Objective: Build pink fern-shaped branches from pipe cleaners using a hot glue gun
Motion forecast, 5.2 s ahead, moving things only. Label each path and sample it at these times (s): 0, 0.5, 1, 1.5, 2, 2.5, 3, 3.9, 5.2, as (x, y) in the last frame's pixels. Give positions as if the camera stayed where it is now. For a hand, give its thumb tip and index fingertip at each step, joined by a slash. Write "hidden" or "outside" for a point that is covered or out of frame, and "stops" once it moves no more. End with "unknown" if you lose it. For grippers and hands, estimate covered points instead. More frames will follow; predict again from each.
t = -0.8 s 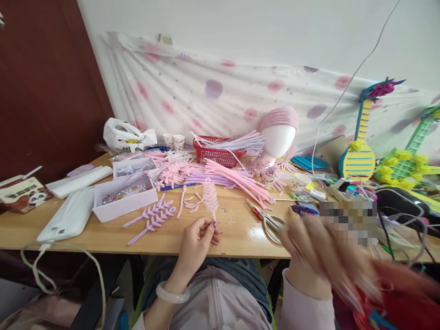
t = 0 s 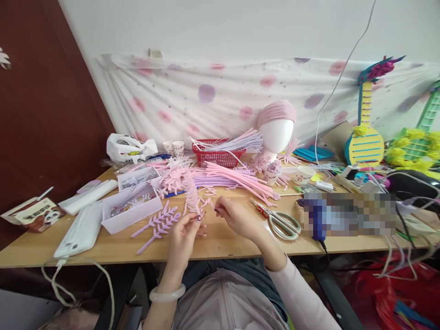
pink pipe cleaner fern branch: (192, 196) (214, 201) (214, 202) (214, 201) (222, 203) (223, 204) (223, 203) (222, 204) (228, 205)
short pink pipe cleaner leaf piece: hidden (223, 227) (223, 230) (225, 231) (231, 221) (226, 218) stops
left hand: (202, 217)/(200, 214) (220, 225)/(221, 223) (220, 227)/(222, 227) (220, 228)/(221, 228) (220, 230)/(224, 233) stops
right hand: (220, 208)/(216, 211) (230, 229)/(227, 229) (231, 232)/(225, 233) (230, 230)/(230, 233) (238, 219)/(237, 221) (229, 217)/(228, 221) (228, 217)/(228, 221) (228, 218)/(227, 223) (232, 223)/(231, 224)

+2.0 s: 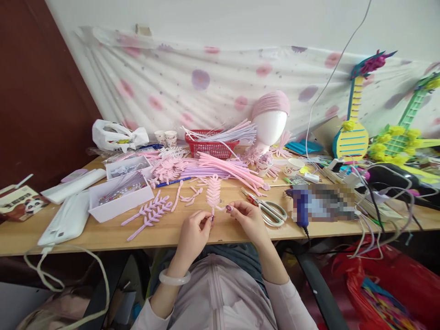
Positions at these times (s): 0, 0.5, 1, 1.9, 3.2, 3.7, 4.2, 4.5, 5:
right hand: (228, 207)/(228, 210) (220, 206)/(219, 210) (219, 206)/(219, 210) (219, 206)/(218, 212) (223, 211)/(222, 213) (223, 211)/(226, 214) (225, 211)/(227, 213) (223, 212)/(221, 212) (222, 212)/(222, 213)

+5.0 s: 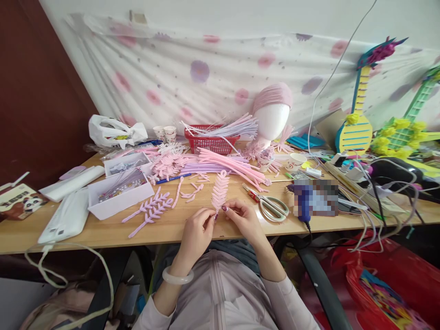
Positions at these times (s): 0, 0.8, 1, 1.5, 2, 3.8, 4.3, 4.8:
right hand: (223, 208)/(223, 209) (223, 209)/(224, 210) (224, 209)/(223, 211) (234, 202)/(231, 206) (226, 209)/(225, 211) unknown

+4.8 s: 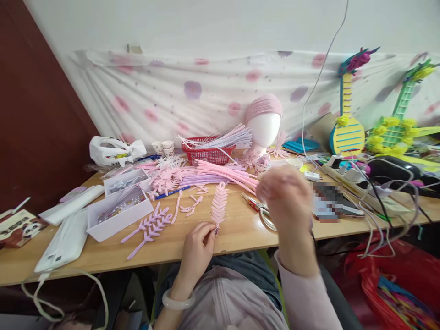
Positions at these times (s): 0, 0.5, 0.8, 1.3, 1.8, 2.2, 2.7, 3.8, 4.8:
pink pipe cleaner fern branch: (219, 204) (221, 204) (221, 204) (226, 205) (231, 208) (232, 207) (230, 207) stops
right hand: (252, 179)/(248, 175) (229, 188)/(226, 194) (229, 189)/(229, 194) (238, 190)/(238, 197) (246, 194)/(248, 202) (246, 195)/(247, 202) (244, 189)/(239, 188) (246, 193)/(242, 185) (247, 188)/(244, 186)

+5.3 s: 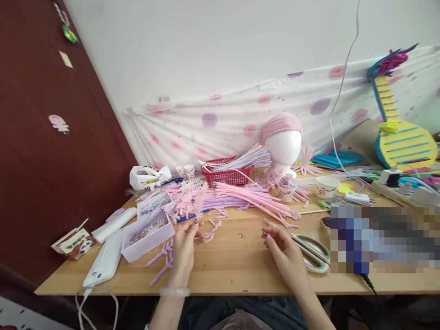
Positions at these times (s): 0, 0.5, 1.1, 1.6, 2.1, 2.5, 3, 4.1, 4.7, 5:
pink pipe cleaner fern branch: (195, 204) (193, 190) (195, 191) (197, 185) (195, 187) (195, 186) (195, 186) (189, 199) stops
pink pipe cleaner stem with loop: (196, 232) (196, 232) (196, 232) (196, 232) (196, 232) (196, 232) (196, 232) hidden (247, 252) (249, 251)
left hand: (201, 221)/(200, 221) (200, 195)/(199, 196) (210, 201)/(207, 200) (210, 197)/(208, 194) (208, 200)/(206, 195) (209, 199)/(207, 193) (204, 200)/(207, 199) (193, 219)/(196, 221) (244, 260)/(249, 271) (238, 261)/(244, 279)
right hand: (265, 233)/(264, 231) (264, 238)/(261, 239) (263, 242)/(259, 244) (262, 244)/(258, 246) (261, 244)/(258, 247) (262, 244)/(258, 247) (262, 245)/(257, 247) (257, 242)/(257, 243) (244, 238)/(242, 251) (246, 235)/(245, 244)

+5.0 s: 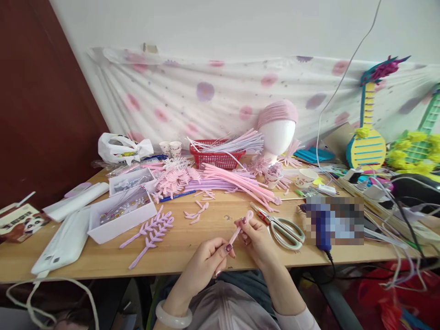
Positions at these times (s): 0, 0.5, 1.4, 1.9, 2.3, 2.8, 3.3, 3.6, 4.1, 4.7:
pink pipe cleaner stem with loop: (238, 232) (261, 204) (229, 207) (229, 210) (229, 208) (229, 202) (229, 202) (229, 202) (228, 201) (223, 206)
short pink pipe cleaner leaf piece: hidden hidden (212, 200) (215, 209) (214, 205) (211, 207) (210, 206) (210, 207) (210, 208) (206, 208)
left hand: (229, 242)/(232, 258) (191, 206)/(202, 202) (211, 202)/(211, 190) (218, 219)/(219, 195) (214, 209)/(214, 197) (211, 204)/(211, 199) (210, 203)/(209, 200) (211, 204)/(210, 202) (211, 203)/(212, 202) (203, 207)/(203, 201)
right hand: (239, 218)/(234, 225) (255, 182)/(257, 198) (215, 198)/(214, 202) (217, 205)/(221, 209) (218, 201)/(221, 206) (217, 200)/(214, 201) (217, 202)/(214, 205) (217, 202)/(217, 207) (215, 201)/(217, 207) (209, 211)/(207, 216)

